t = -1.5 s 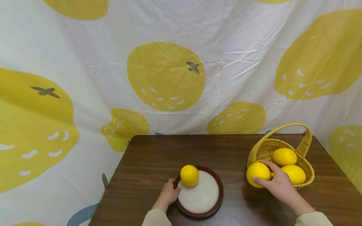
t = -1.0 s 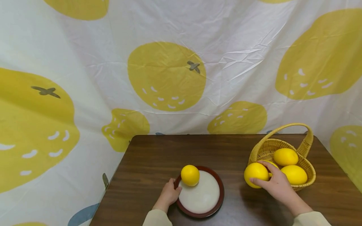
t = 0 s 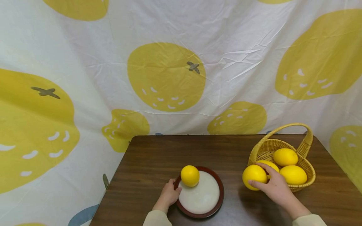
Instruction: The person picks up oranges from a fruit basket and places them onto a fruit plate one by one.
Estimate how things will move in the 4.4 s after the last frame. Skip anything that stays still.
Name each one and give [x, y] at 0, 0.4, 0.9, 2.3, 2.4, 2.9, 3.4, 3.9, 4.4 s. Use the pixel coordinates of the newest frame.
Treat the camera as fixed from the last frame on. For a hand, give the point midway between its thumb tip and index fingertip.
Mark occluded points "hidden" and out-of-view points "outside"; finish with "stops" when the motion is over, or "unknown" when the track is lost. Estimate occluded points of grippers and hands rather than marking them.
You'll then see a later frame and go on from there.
yellow-orange citrus fruit: [255, 177] [251, 178] [248, 177] [230, 181] [230, 181] [227, 182] [223, 182] [219, 181] [216, 182]
right hand: [243, 167] [240, 168] [238, 167] [222, 171] [221, 171] [218, 172] [214, 172] [210, 172] [207, 172]

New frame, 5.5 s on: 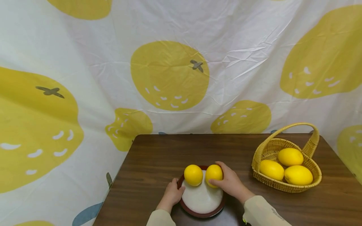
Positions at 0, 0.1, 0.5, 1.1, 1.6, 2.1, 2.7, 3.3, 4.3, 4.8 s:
right hand: [207, 166] [207, 166] [206, 165] [209, 166] [215, 168] [219, 169] [225, 169] [232, 171] [243, 168] [249, 166]

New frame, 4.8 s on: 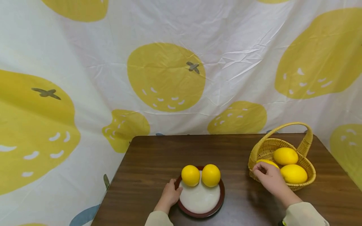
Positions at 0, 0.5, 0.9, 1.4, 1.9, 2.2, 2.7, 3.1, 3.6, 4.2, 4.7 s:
right hand: [245, 166] [247, 165] [251, 163] [251, 161] stops

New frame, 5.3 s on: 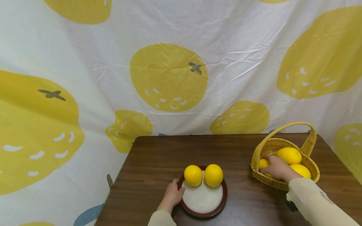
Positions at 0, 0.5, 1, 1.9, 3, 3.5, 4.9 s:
yellow-orange citrus fruit with stem mark: [266, 166] [266, 166] [268, 165] [273, 164] [275, 165] [274, 166] [262, 175]
right hand: [252, 160] [253, 159] [255, 157] [260, 156] [262, 157] [261, 157] [250, 165]

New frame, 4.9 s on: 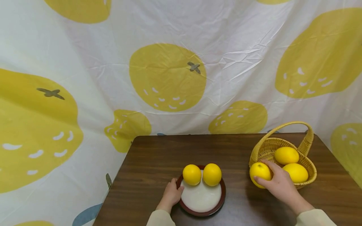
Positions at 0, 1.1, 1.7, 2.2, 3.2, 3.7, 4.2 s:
yellow-orange citrus fruit with stem mark: [260, 175] [249, 180] [240, 181] [233, 185] [220, 193] [216, 194] [213, 195]
right hand: [248, 164] [238, 169] [230, 170] [223, 173] [210, 181] [206, 184] [204, 185]

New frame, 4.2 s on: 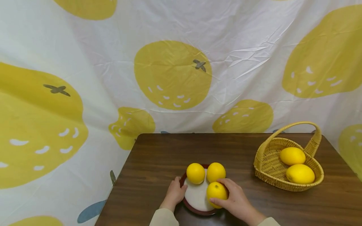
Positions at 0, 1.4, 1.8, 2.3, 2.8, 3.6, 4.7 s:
yellow-orange citrus fruit with stem mark: [217, 195] [208, 196] [205, 195] [201, 194] [198, 193] [196, 193] [195, 191]
right hand: [207, 184] [200, 185] [197, 185] [194, 185] stops

